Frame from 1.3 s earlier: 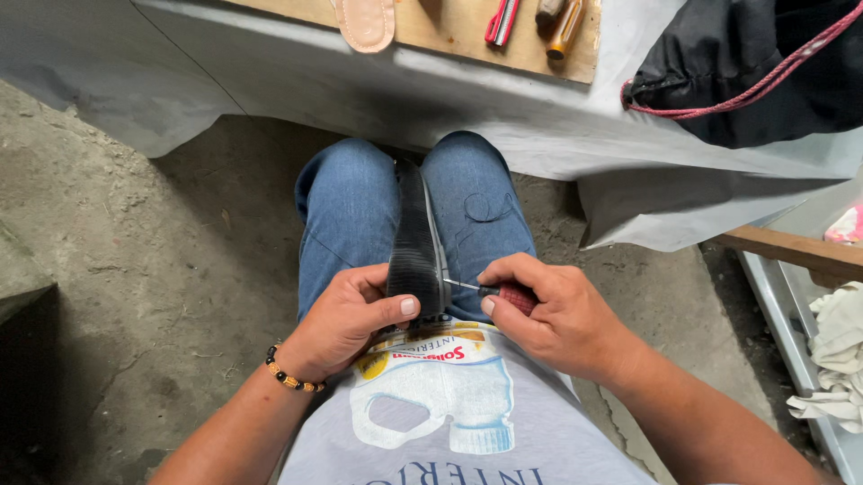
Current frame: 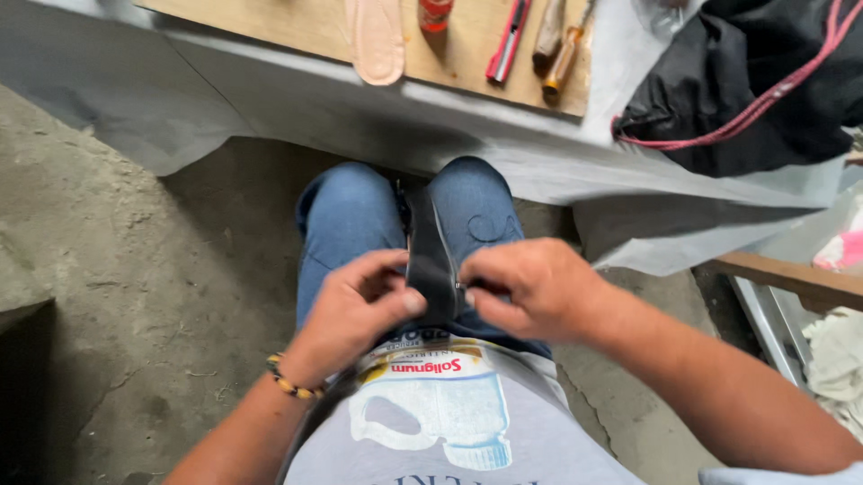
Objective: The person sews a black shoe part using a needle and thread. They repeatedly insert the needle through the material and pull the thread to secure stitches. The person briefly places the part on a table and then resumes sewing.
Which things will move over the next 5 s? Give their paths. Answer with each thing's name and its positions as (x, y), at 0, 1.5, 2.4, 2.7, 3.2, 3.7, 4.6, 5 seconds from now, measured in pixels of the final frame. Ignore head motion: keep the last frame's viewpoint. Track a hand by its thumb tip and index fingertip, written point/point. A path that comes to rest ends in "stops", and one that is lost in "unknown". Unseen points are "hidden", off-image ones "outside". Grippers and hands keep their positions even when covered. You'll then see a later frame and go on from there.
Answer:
black shoe: (429, 267) (426, 257) (417, 259) stops
sewing awl with dark red handle: (485, 287) hidden (500, 287) (466, 257) (539, 282) hidden hidden (485, 297)
black thread strand: (485, 229) (478, 259) (472, 233) (465, 231) (477, 266) (498, 234) (536, 174) (546, 163)
left hand: (421, 303)/(416, 263) (427, 282)/(426, 274) (377, 273)/(377, 253) (390, 279)/(398, 265) (389, 278)/(398, 264) (388, 278)/(397, 275) (353, 274)/(330, 305) (423, 306)/(425, 284)
right hand: (471, 297)/(469, 286) (508, 294)/(493, 295) (496, 297)/(480, 280) (478, 260)/(467, 252) (545, 281)/(519, 280) outside (427, 293)/(462, 290) (482, 313)/(465, 281)

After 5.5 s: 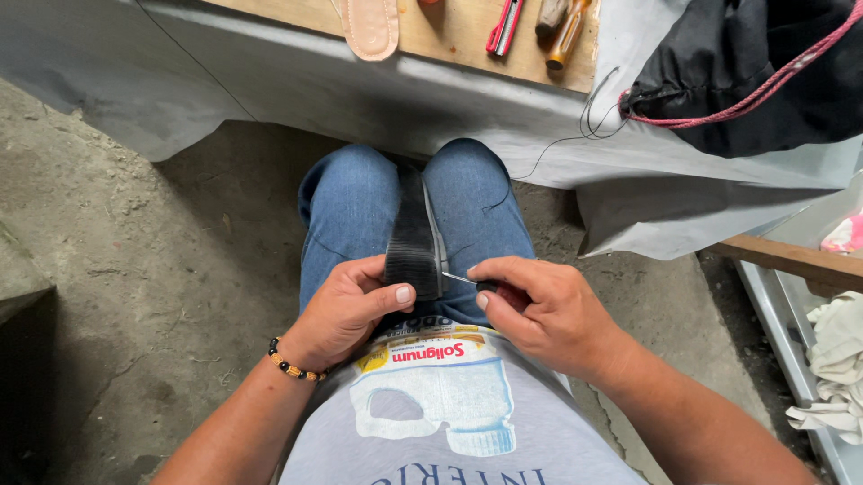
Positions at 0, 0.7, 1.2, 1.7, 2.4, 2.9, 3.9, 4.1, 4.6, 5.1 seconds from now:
black shoe: (414, 245) (418, 242) (420, 241) (432, 220) (436, 223) (423, 223) (404, 231) stops
sewing awl with dark red handle: (487, 286) (459, 275) (474, 249) (489, 224) (490, 231) (517, 216) (475, 225) (477, 236) hidden hidden
black thread strand: (546, 152) (546, 152) (546, 152) (546, 152) (546, 152) (484, 199) (534, 153) (529, 152) (463, 236) (457, 235)
left hand: (415, 293)/(418, 278) (429, 284)/(429, 275) (435, 280)/(434, 268) (341, 218)/(345, 210) (452, 240)/(454, 227) (430, 235)/(427, 226) (371, 244)/(373, 220) (383, 245)/(384, 228) (385, 244)/(386, 231) (378, 248)/(383, 240)
right hand: (484, 296)/(471, 277) (473, 284)/(459, 281) (449, 281)/(466, 283) (482, 232)/(494, 224) (475, 239)/(480, 227) (462, 245)/(525, 223) (469, 226)/(461, 217) (470, 244)/(453, 232) (504, 247)/(481, 243) unknown

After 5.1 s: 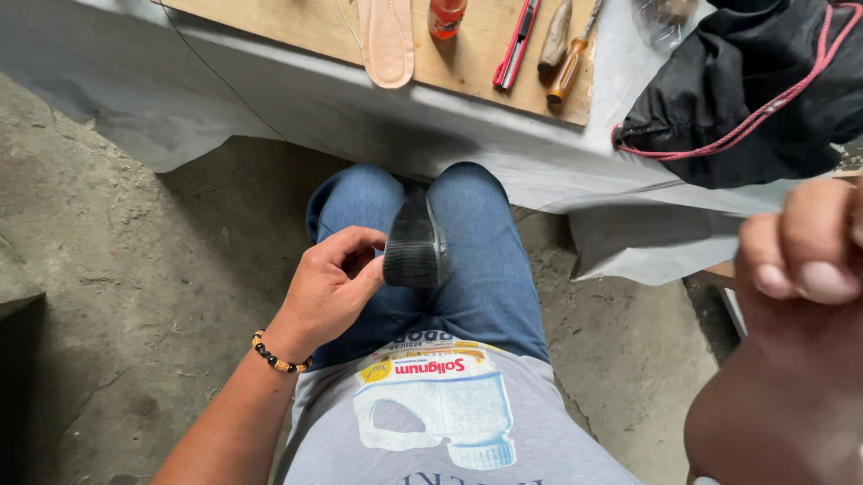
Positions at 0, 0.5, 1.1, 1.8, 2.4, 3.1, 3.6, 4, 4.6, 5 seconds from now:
black shoe: (414, 244) (414, 244) (413, 243) (418, 246) (405, 251) (409, 254) (425, 249) (421, 247) (429, 251) (433, 254)
sewing awl with dark red handle: hidden hidden hidden (515, 242) (476, 248) (475, 263) (486, 259) (476, 256) (481, 249) (490, 246)
black thread strand: (467, 252) (461, 249) (543, 178) hidden hidden hidden hidden hidden hidden hidden
left hand: (387, 262)/(393, 254) (303, 264)/(291, 288) (382, 267)/(376, 274) (428, 270)/(430, 247) (415, 267)/(415, 249) (416, 269)/(424, 251) (441, 265)/(443, 248) (440, 263)/(443, 250) (428, 266)/(416, 248) (359, 260)/(361, 254)

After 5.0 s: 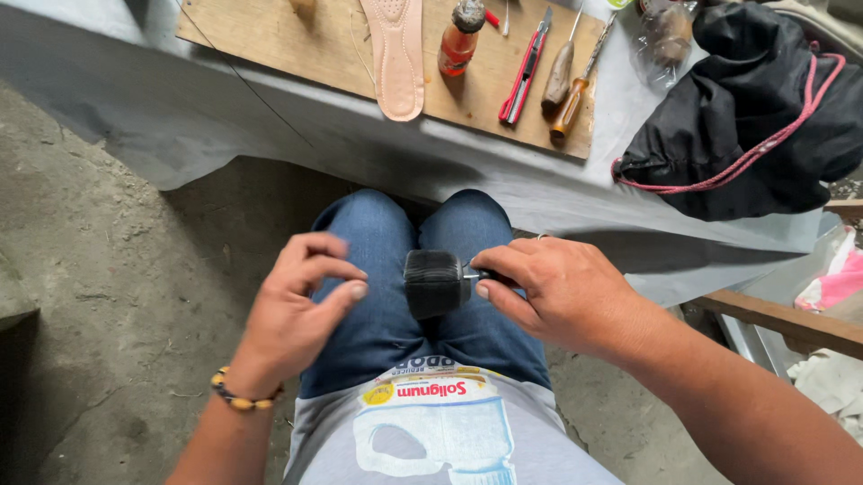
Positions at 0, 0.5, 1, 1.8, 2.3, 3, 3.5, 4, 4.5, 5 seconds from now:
black shoe: (436, 283) (435, 283) (440, 279) (434, 283) (427, 284) (414, 284) stops
sewing awl with dark red handle: (491, 276) (485, 279) (483, 278) (495, 279) (520, 271) (481, 273) (493, 276) (499, 288) (514, 304) (491, 281)
black thread strand: hidden hidden hidden (473, 269) (475, 271) (462, 295) (464, 296) (469, 273) stops
left hand: (362, 288)/(365, 282) (370, 277)/(376, 272) (400, 282)/(409, 271) (433, 293)/(430, 289) (425, 288)/(422, 279) (385, 280)/(383, 254) (394, 280)/(389, 256) (391, 283)/(392, 270) stops
right hand: (482, 285)/(481, 270) (472, 284)/(490, 285) (472, 283)/(495, 285) (463, 289)/(510, 279) (486, 284)/(493, 270) (474, 274)/(467, 262) (486, 290)/(474, 272) (496, 298)/(483, 278) (505, 311)/(495, 295) (484, 290)/(470, 272)

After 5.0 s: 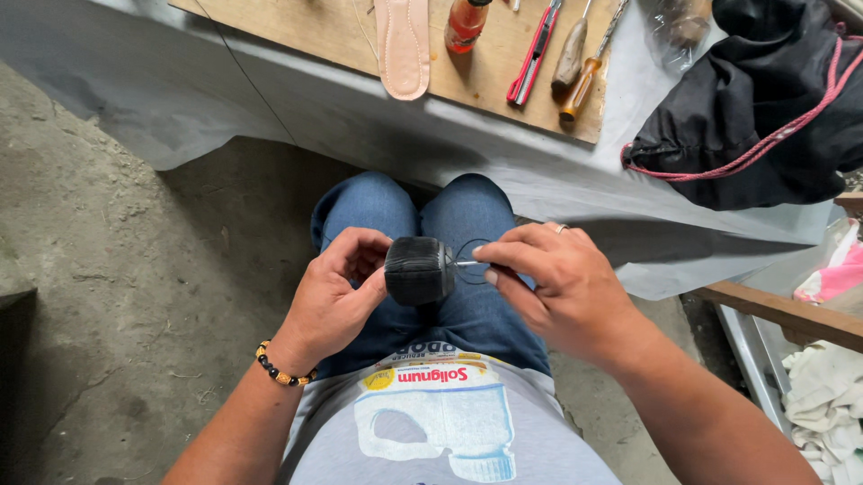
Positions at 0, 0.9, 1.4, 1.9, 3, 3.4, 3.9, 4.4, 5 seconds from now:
black shoe: (419, 271) (417, 270) (420, 270) (423, 270) (425, 249) stops
sewing awl with dark red handle: (496, 267) (497, 272) hidden hidden (403, 154) (386, 118) (352, 72) (385, 46) outside
black thread spool: hidden hidden hidden hidden outside (204, 3) (282, 109) (289, 87) outside
black thread strand: (473, 253) (544, 182) (564, 186) (549, 194) hidden hidden hidden hidden hidden
left hand: (394, 267)/(396, 253) (394, 276)/(410, 265) (399, 272)/(401, 277) (352, 273)/(319, 310) outside outside (290, 113)/(294, 55) (274, 116)/(277, 89) (243, 157)/(242, 156)
right hand: (489, 276)/(475, 257) (473, 272)/(461, 241) (429, 284)/(480, 268) (433, 272)/(471, 272) (379, 165)/(375, 149) (343, 125)/(334, 102) (277, 87)/(274, 59) (308, 57)/(316, 40) outside

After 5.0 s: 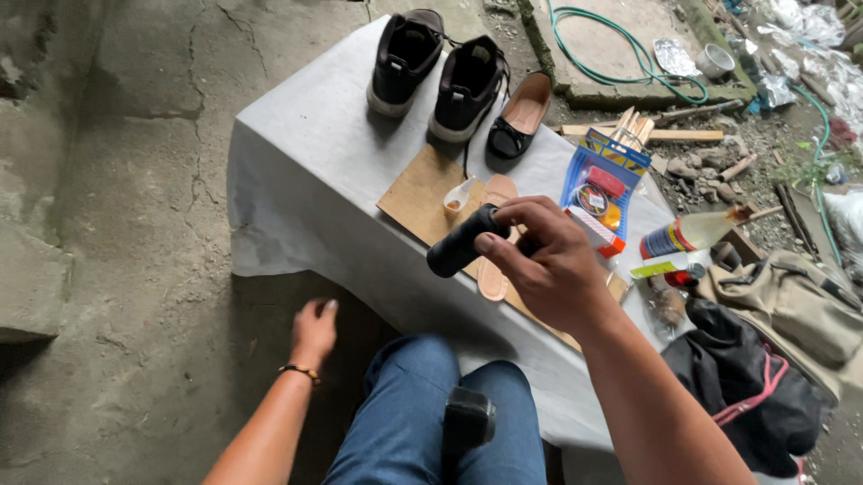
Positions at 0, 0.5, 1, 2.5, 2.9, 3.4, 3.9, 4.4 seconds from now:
sewing awl with dark red handle: (527, 245) hidden hidden (532, 447) (551, 470) (554, 461) (544, 450) (542, 445)
black thread spool: (465, 241) (402, 188) (373, 165) (391, 193) stops
left hand: (335, 297)/(331, 295) (371, 260)/(386, 274) (337, 274)/(348, 283) (478, 438)/(478, 419) (480, 447)/(480, 431) (491, 444)/(490, 431) (499, 437)/(494, 426) (498, 431)/(493, 422)
right hand: (483, 234)/(493, 223) (412, 176)/(423, 167) (370, 165)/(378, 152) (532, 459)/(522, 431) (541, 472)/(539, 458) (545, 460)/(548, 460) (530, 450)/(551, 455) (525, 445)/(544, 447)

